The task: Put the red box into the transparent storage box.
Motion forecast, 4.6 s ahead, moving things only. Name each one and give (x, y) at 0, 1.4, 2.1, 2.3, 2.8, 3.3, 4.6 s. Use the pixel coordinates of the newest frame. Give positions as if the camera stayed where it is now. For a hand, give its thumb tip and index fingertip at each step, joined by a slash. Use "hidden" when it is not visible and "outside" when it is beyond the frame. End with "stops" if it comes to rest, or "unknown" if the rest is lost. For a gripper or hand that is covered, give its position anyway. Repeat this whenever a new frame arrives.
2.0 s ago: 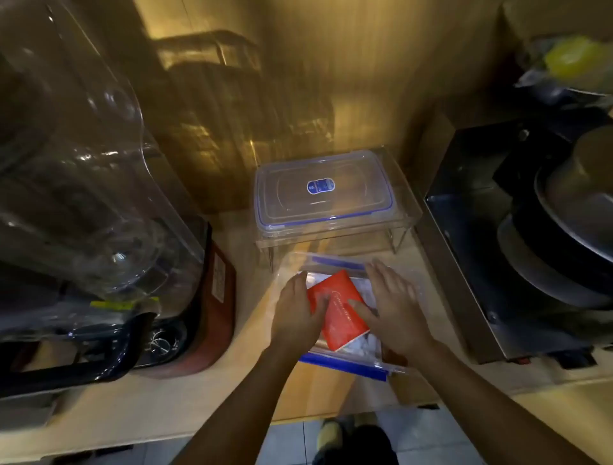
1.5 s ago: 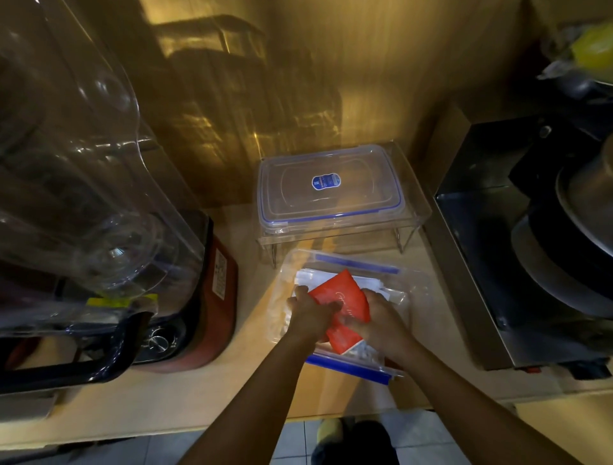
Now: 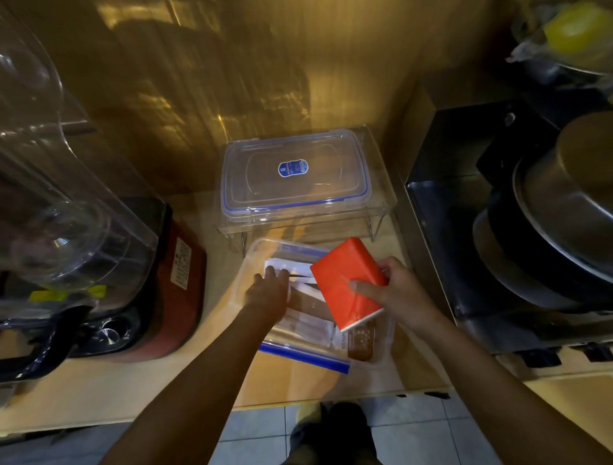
red box: (350, 283) (333, 275) (302, 258) (292, 269) (288, 270) (290, 273) (292, 287)
transparent storage box: (314, 305) (314, 305) (314, 309) (321, 318) (308, 315) (316, 309) (317, 308)
bunch of white wrapped sticks: (302, 302) (290, 304) (303, 310) (299, 321) (266, 300) stops
left hand: (282, 299)/(285, 268) (311, 301)/(299, 263) (302, 304)/(323, 289) (302, 314)/(322, 298) (269, 273)/(269, 268) (258, 286)/(255, 247) (301, 308)/(279, 257)
right hand: (348, 282)/(365, 261) (332, 277)/(350, 248) (300, 273)/(311, 234) (292, 282)/(298, 247) (303, 291)/(301, 267) (307, 295)/(295, 261) (292, 290)/(306, 261)

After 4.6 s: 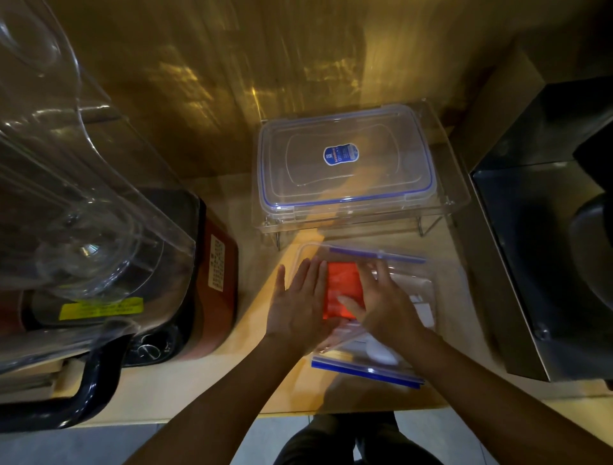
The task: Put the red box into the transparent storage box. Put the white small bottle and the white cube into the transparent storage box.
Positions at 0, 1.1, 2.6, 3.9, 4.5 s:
red box: (336, 290) (320, 284) stops
transparent storage box: (364, 313) (354, 296) stops
small white bottle: (381, 351) (381, 351) (382, 327) (365, 264) (369, 264)
bunch of white wrapped sticks: (352, 345) (352, 345) (363, 321) (366, 321) (359, 325)
left hand: (348, 313)/(322, 255) (309, 303)/(315, 262) (335, 320)/(343, 303) (333, 315)/(340, 305) (333, 315)/(340, 305)
right hand: (338, 294)/(351, 260) (335, 287)/(341, 282) (363, 314)/(364, 295) (353, 252)/(369, 248) (367, 289)/(355, 283)

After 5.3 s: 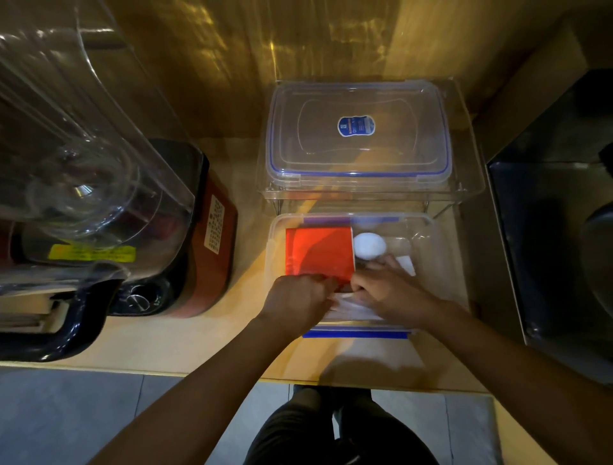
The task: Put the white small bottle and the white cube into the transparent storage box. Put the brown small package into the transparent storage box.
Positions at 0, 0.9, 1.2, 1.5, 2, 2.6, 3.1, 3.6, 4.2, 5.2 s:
white cube charger: (405, 266) (400, 262) (402, 255) (402, 251) stops
bunch of white wrapped sticks: (349, 308) (345, 306) (353, 307) (352, 306) (354, 307) stops
left hand: (338, 294)/(344, 278) (320, 303)/(331, 288) (322, 309)/(338, 288) (329, 305)/(337, 291) (328, 298)/(335, 293) (337, 304)/(342, 299) (333, 296)/(338, 293) (339, 301)/(339, 296) (339, 299)/(340, 294) (338, 300)/(353, 292)
right hand: (351, 287)/(359, 295) (366, 310)/(359, 302) (386, 306)/(371, 294) (378, 295)/(371, 295) (382, 290)/(379, 289) (386, 305)/(377, 291) (401, 265)/(382, 248) (396, 264)/(385, 253) (399, 304)/(400, 302) (384, 299)/(387, 304)

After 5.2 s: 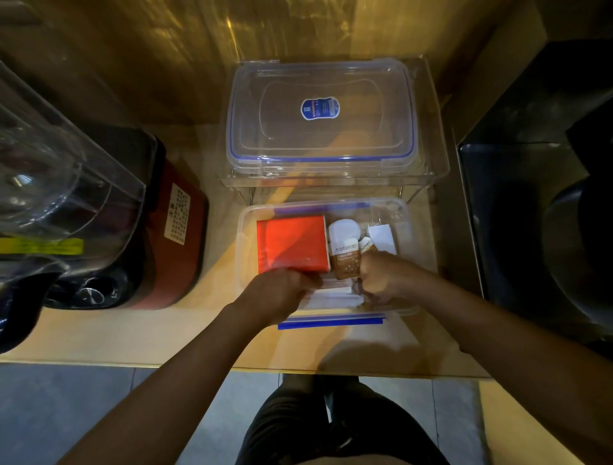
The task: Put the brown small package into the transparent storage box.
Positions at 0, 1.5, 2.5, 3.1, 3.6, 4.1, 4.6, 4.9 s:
white cube charger: (381, 239) hidden hidden (375, 229) (358, 229) (350, 252) (352, 257) (353, 258)
small brown packet: (346, 259) (368, 270) (361, 265) hidden hidden hidden hidden hidden
left hand: (308, 288)/(324, 280) (358, 266)/(362, 251) (351, 266)/(349, 240) (381, 287)/(376, 261) (387, 288)/(369, 253) (378, 296)/(379, 284) (344, 267)/(342, 226) (345, 269)/(350, 228)
right hand: (355, 286)/(357, 291) (363, 250)/(365, 257) (369, 244)/(362, 222) (371, 240)/(382, 217) (348, 241)/(361, 215) (347, 262)/(352, 238) (347, 266)/(361, 214) (347, 266)/(353, 224)

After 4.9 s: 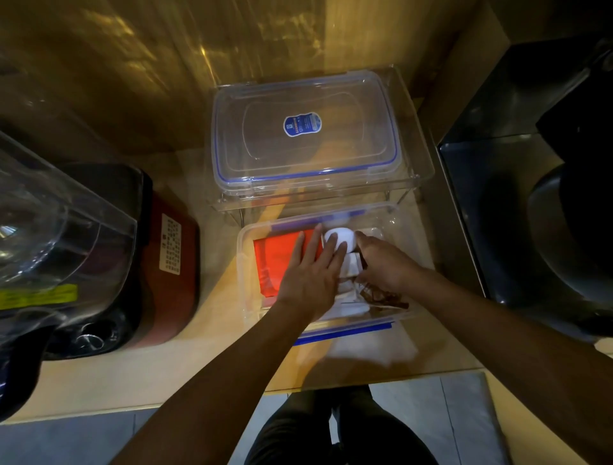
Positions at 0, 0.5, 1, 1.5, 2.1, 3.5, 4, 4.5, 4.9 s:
small brown packet: hidden hidden hidden (370, 269) (349, 246) (352, 250) (329, 240) (335, 242) (345, 245)
small brown packet: (382, 297) (382, 297) (382, 297) (382, 297) (382, 297) (382, 297) (367, 283) (373, 252) (365, 246)
left hand: (345, 278)/(345, 236) (335, 278)/(345, 246) (348, 281)/(358, 257) (355, 267)/(374, 254) (341, 260)/(350, 246) (342, 246)/(351, 247) (329, 240)/(327, 234) (338, 242)/(334, 232) (346, 240)/(348, 242)
right hand: (347, 274)/(346, 232) (355, 274)/(348, 235) (368, 308)/(366, 297) (363, 247)/(366, 258) (363, 256)/(357, 248) (353, 244)/(359, 241) (364, 284)/(362, 276) (370, 261)/(375, 259) (374, 239)/(374, 245)

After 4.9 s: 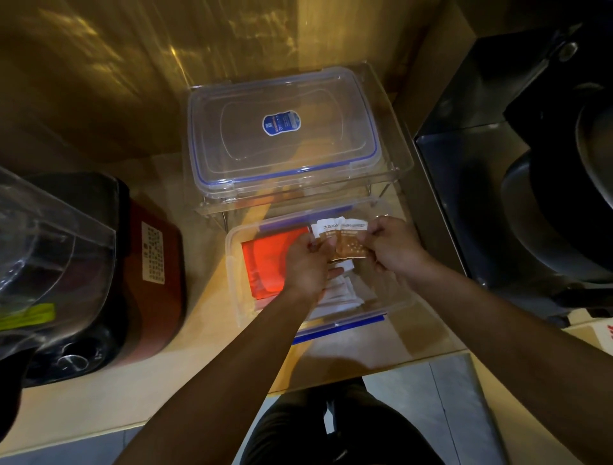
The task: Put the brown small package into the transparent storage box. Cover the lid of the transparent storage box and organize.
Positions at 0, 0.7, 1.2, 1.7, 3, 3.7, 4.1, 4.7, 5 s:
white cube charger: (343, 266) (337, 261) (334, 258) (333, 258) hidden (336, 263) stops
small brown packet: (332, 241) (356, 257) (376, 286) stops
small brown packet: (352, 240) (363, 256) (378, 287) stops
left hand: (333, 236)/(334, 238) (360, 258)/(360, 249) (372, 285)/(370, 277) (350, 269)/(351, 272) (333, 272)/(328, 250) (266, 162)/(269, 162) (215, 153)/(184, 156) (214, 172)/(201, 153) (212, 160)/(184, 148)
right hand: (359, 233)/(360, 238) (360, 249)/(364, 230) (350, 264)/(350, 259) (348, 261)/(346, 254) (338, 262)/(337, 242) (346, 190)/(339, 180) (329, 135)/(328, 131) (359, 126)/(360, 113) (366, 129)/(366, 111)

